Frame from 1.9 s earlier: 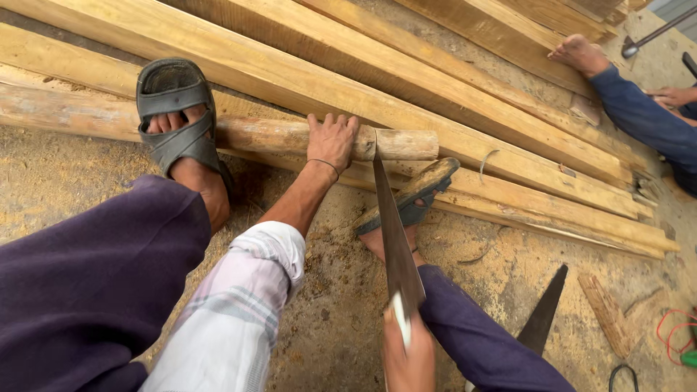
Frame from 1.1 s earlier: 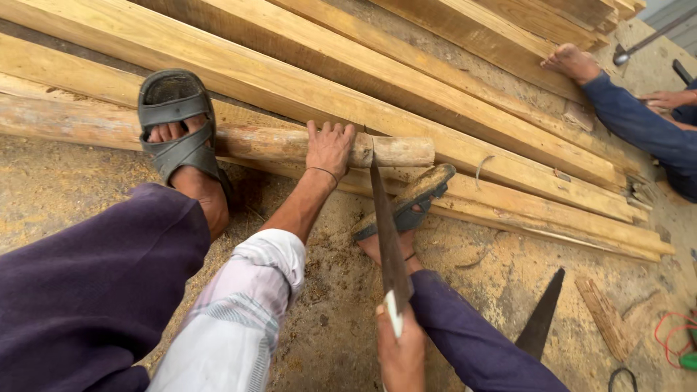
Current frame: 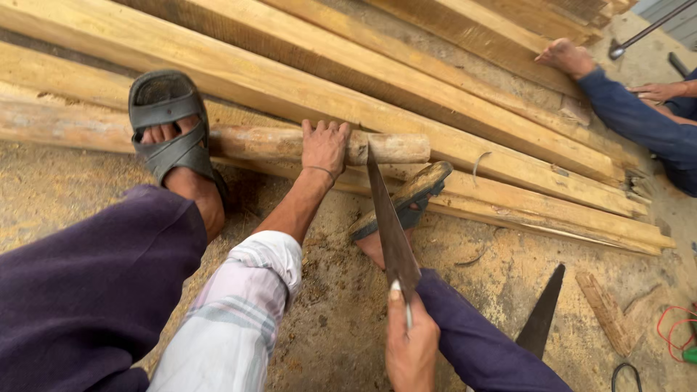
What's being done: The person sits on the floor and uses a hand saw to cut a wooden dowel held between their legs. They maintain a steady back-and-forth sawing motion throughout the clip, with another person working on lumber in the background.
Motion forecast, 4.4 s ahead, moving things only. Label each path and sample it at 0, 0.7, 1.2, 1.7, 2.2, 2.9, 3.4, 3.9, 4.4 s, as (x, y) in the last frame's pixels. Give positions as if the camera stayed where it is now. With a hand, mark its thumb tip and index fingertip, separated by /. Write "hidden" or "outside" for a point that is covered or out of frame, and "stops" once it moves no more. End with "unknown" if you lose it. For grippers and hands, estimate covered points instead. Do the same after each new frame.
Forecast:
hand saw with white handle: (394, 242) (387, 216) (398, 270) (409, 286) (400, 274) (403, 282) (400, 268) (388, 253) (376, 259)
left hand: (335, 146)/(342, 134) (334, 154)/(340, 135) (335, 153)/(341, 137) (337, 150)/(343, 135) (336, 149)/(342, 135) (332, 153)/(341, 135) (339, 146)/(344, 136) (336, 156)/(342, 136) (337, 165)/(340, 138)
right hand: (401, 292)/(399, 287) (391, 267)/(388, 277) (397, 307)/(391, 315) (407, 351)/(411, 336) (396, 337)/(393, 342) (404, 339)/(407, 327) (395, 326)/(392, 324) (376, 283)/(378, 283) (360, 308)/(363, 311)

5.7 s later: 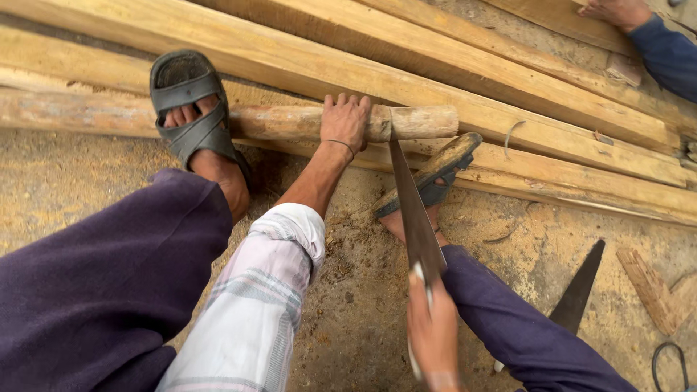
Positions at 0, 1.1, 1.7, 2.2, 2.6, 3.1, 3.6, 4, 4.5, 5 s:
hand saw with white handle: (416, 223) (403, 161) (406, 170) (402, 159) (428, 254) (418, 257) (420, 199) (429, 264) (418, 236) (406, 185)
right hand: (415, 272)/(412, 275) (400, 205)/(401, 219) (400, 210)/(400, 220) (396, 190)/(398, 202) (426, 305)/(426, 295) (412, 308)/(416, 304) (426, 253)/(430, 234) (432, 332)/(436, 315) (415, 283)/(422, 266) (399, 226)/(399, 229)

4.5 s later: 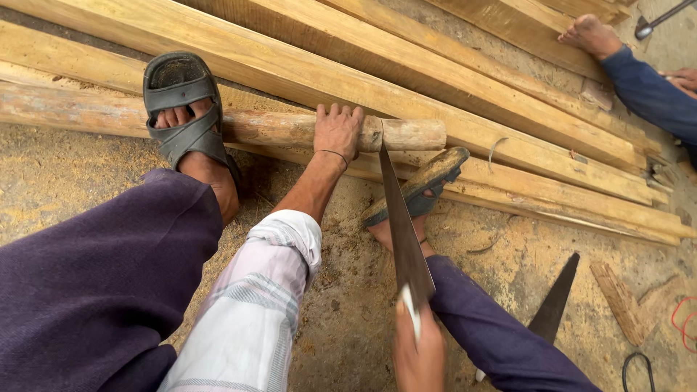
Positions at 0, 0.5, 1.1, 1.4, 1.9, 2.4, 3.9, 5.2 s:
hand saw with white handle: (405, 245) (395, 195) (395, 211) (412, 249) (413, 263) (393, 214) (397, 183) (391, 184)
right hand: (402, 292)/(408, 275) (387, 235)/(386, 238) (389, 257)/(389, 262) (409, 306)/(414, 294) (404, 321)/(412, 309) (384, 251)/(390, 249) (394, 215)/(388, 217) (385, 224)/(387, 235)

